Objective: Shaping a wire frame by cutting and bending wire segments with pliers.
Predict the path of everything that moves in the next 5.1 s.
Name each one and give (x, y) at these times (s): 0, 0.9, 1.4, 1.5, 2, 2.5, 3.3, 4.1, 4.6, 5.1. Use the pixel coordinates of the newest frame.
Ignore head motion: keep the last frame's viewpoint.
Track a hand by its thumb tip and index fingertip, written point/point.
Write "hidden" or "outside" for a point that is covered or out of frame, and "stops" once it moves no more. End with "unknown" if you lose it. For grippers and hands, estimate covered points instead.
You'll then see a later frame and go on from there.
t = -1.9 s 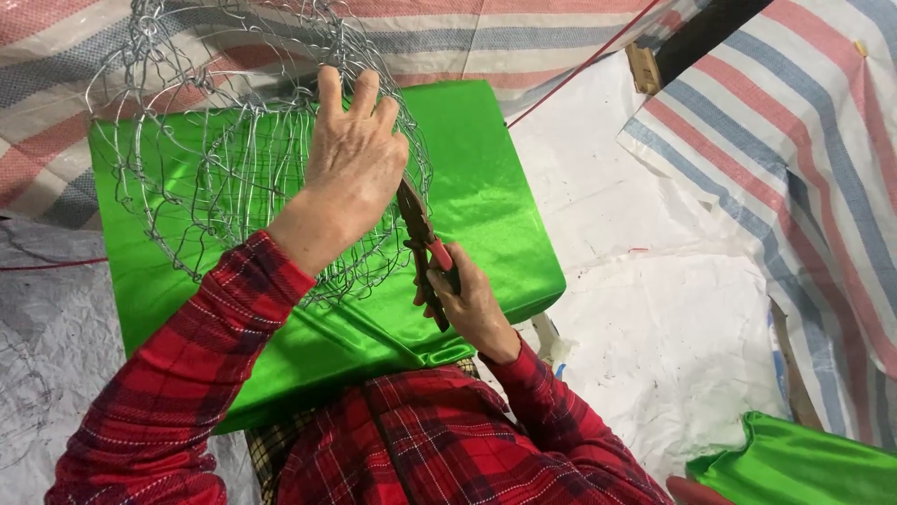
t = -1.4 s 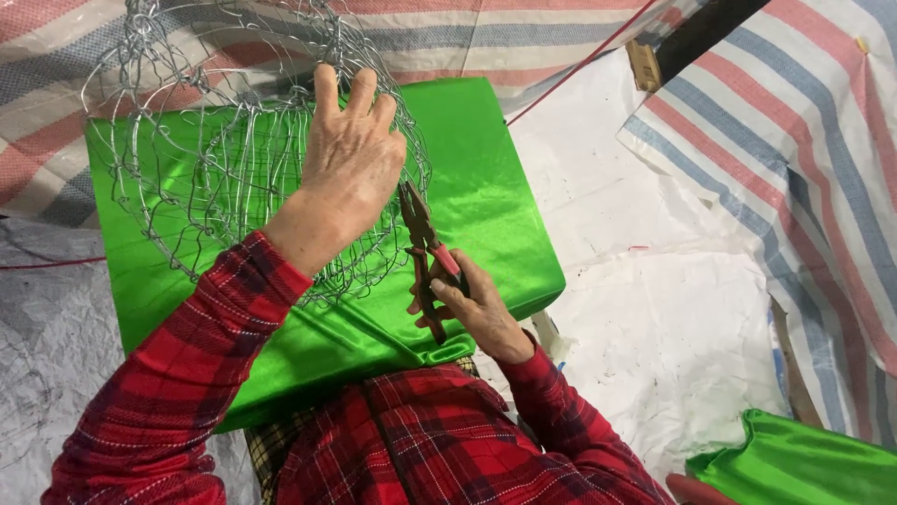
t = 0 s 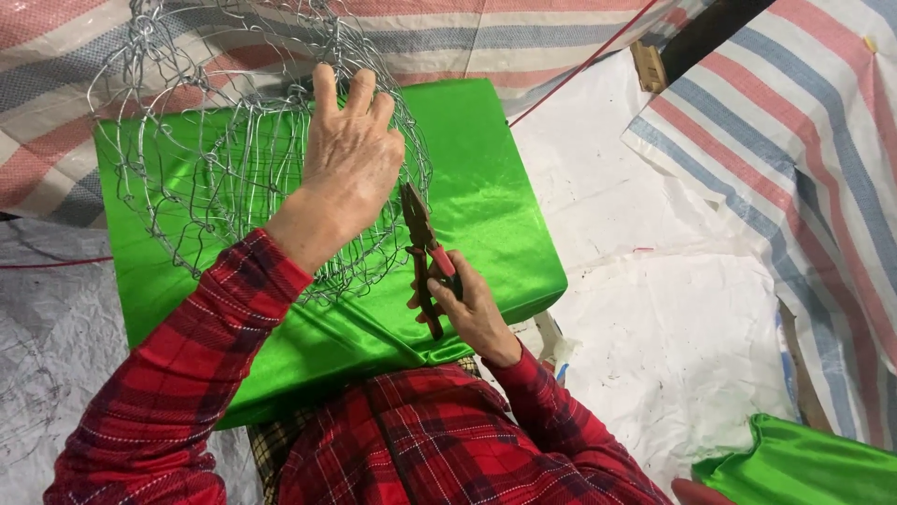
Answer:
red and black handled pliers: (425, 247) (428, 263) (417, 256) (416, 253) (414, 252) (419, 252) (421, 269) (423, 258) stops
left hand: (377, 166)/(375, 150) (378, 152)/(378, 148) (370, 175)/(375, 170) (366, 176)/(373, 168) (372, 174)/(372, 170) (372, 176)/(375, 164) (375, 177)/(379, 173) (380, 185)/(383, 174) stops
right hand: (430, 286)/(425, 258) (441, 297)/(428, 276) (424, 296)/(416, 266) (422, 293)/(415, 265) (416, 288)/(412, 265) (425, 285)/(420, 270) (427, 306)/(418, 279) (428, 289)/(422, 277) stops

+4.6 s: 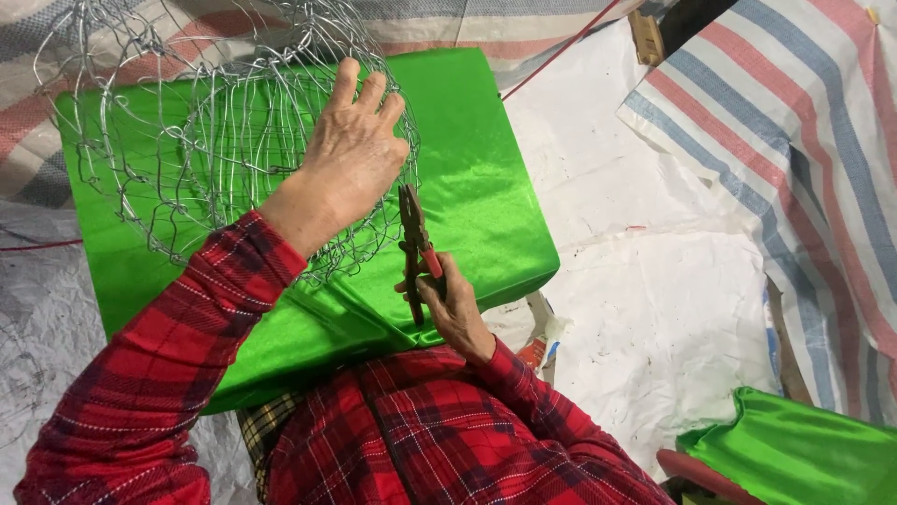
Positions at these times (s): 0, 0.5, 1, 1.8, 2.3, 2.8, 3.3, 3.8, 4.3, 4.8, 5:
silver wire mesh basket frame: (234, 121) (233, 123) (235, 123) (232, 124) (228, 123) (228, 117) (225, 113) (218, 113) (239, 101) (231, 84) (227, 85)
red and black handled pliers: (416, 243) (416, 241) (419, 242) (419, 242) (424, 241) (419, 255) (420, 247) (434, 246) (441, 211) (400, 191) (407, 177)
left hand: (377, 163)/(378, 152) (377, 163)/(379, 153) (380, 165)/(381, 158) (381, 162)/(380, 155) (375, 161)/(376, 152) (386, 163)/(381, 158) (368, 167)/(367, 161) (369, 159)/(367, 154) (323, 94)/(314, 111) (288, 71)/(299, 60) (277, 77)/(296, 60)
right hand: (418, 283)/(416, 257) (419, 277)/(417, 258) (422, 278)/(419, 257) (423, 275)/(418, 262) (429, 269)/(426, 261) (422, 292)/(420, 264) (426, 278)/(421, 263) (446, 281)/(439, 268) (449, 256)/(441, 228) (413, 240)/(404, 206) (418, 225)/(409, 198)

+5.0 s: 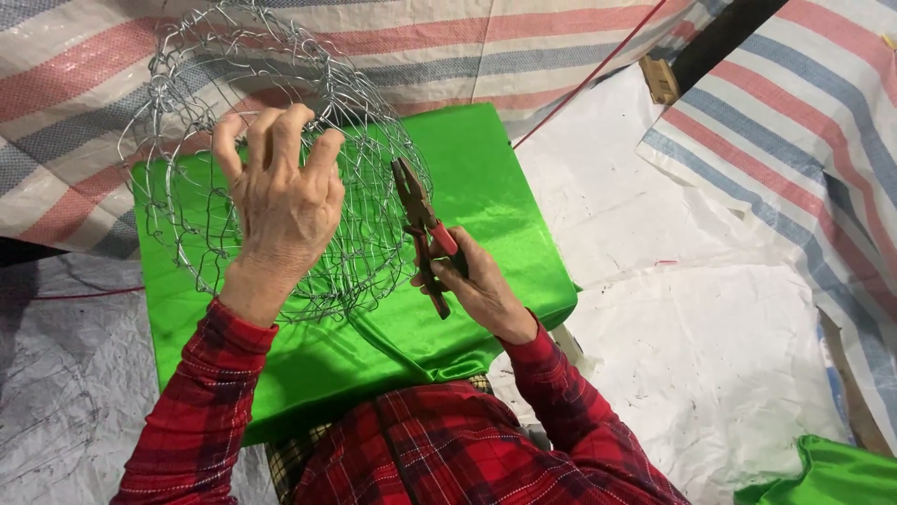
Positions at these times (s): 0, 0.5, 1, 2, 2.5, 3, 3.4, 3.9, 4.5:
silver wire mesh basket frame: (278, 160) (277, 160) (272, 161) (264, 161) stops
red and black handled pliers: (425, 226) (415, 223) (420, 218) (405, 210) (407, 209) (411, 209) (409, 212) (416, 207) (417, 209)
left hand: (317, 151)/(331, 137) (333, 144)/(332, 143) (344, 114)/(347, 116) (340, 137)/(337, 142) (349, 136)/(334, 145) (343, 148)/(333, 152) (342, 149)/(334, 151) (346, 145)/(337, 152) (349, 149)/(338, 162)
right hand: (435, 267)/(427, 244) (428, 263)/(420, 241) (433, 252)/(424, 233) (421, 244)/(413, 225) (422, 242)/(415, 226) (427, 236)/(423, 227) (424, 242)/(416, 227) (432, 235)/(432, 225) (434, 235)/(431, 227)

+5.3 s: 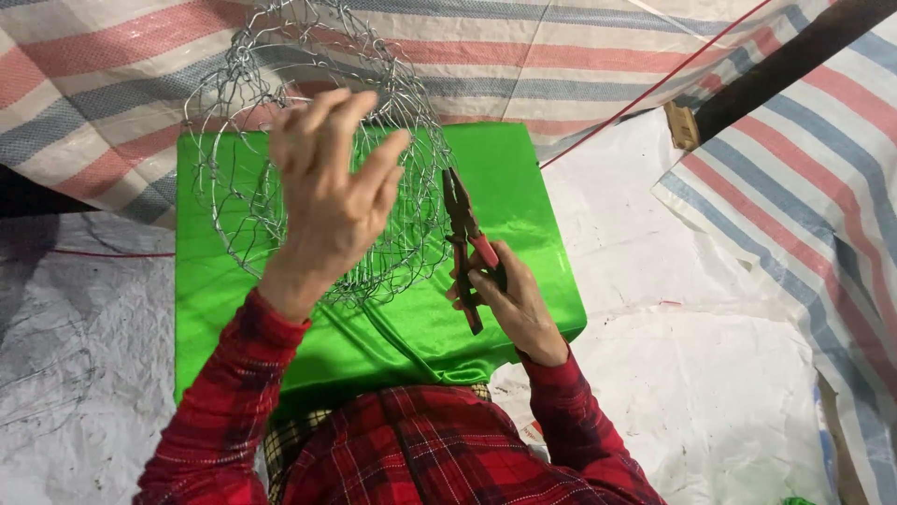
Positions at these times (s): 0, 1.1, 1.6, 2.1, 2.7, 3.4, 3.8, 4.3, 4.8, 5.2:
silver wire mesh basket frame: (320, 151) (350, 165) (351, 164) (352, 168) (346, 157) stops
red and black handled pliers: (465, 238) (390, 243) (392, 239) (392, 237) (393, 246) (379, 231) (379, 228) (381, 228) (377, 235) (371, 237)
left hand: (396, 143)/(401, 129) (327, 203)/(322, 193) (324, 209)/(325, 199) (319, 196)/(314, 182) (303, 184)/(308, 180) (322, 183)/(325, 176) (320, 182)/(321, 167) (330, 181)/(332, 174) stops
right hand: (473, 278)/(466, 256) (419, 268)/(402, 263) (427, 256)/(407, 255) (418, 260)/(402, 254) (423, 268)/(409, 265) (406, 251)/(391, 248) (405, 246)/(391, 243) (414, 243)/(394, 244) (395, 258)/(387, 254) (389, 262)/(382, 259)

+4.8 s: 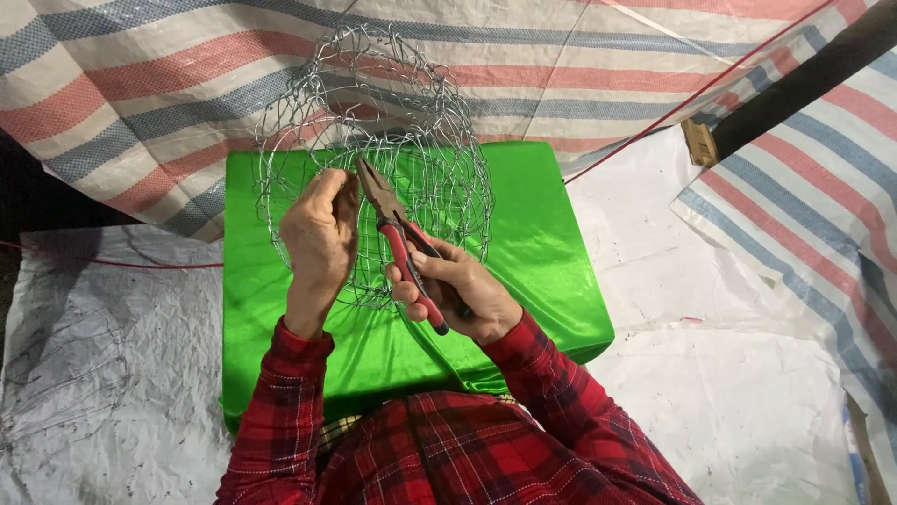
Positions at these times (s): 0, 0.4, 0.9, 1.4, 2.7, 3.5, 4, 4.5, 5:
red and black handled pliers: (398, 230) (392, 233) (410, 238) (375, 236) (363, 230) (398, 258) (382, 261) (370, 250) (369, 251)
left hand: (355, 184)/(357, 178) (353, 187)/(356, 179) (313, 201)/(314, 183) (318, 195)/(321, 197) (320, 192)/(327, 207) (325, 209)/(324, 213) stops
right hand: (414, 252)/(407, 248) (408, 257)/(402, 254) (434, 261)/(423, 256) (400, 249)/(390, 253) (382, 249)/(373, 245) (422, 276)/(414, 278) (412, 271)/(400, 276) (398, 260)/(379, 264) (388, 271)/(372, 264)

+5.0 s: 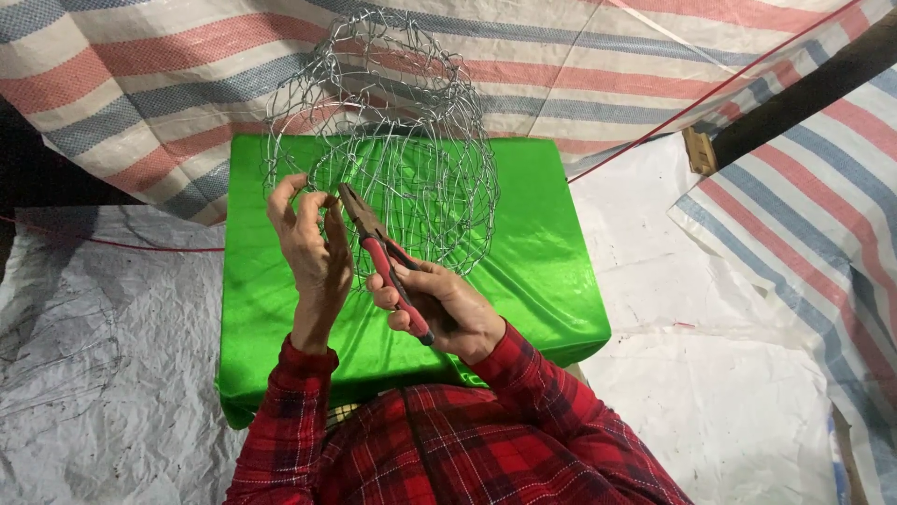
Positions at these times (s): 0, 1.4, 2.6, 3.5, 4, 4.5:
red and black handled pliers: (380, 245) (415, 245) (409, 244) (418, 265) (404, 261) (382, 245)
left hand: (332, 204)/(335, 204) (346, 229)/(353, 209) (359, 210)/(373, 225) (322, 237)/(322, 217) (305, 226)/(304, 208) (333, 198)/(332, 194)
right hand: (398, 266)/(382, 259) (446, 257)/(432, 261) (429, 265)/(423, 262) (448, 280)/(435, 283) (431, 273)/(419, 276) (405, 257)/(391, 260)

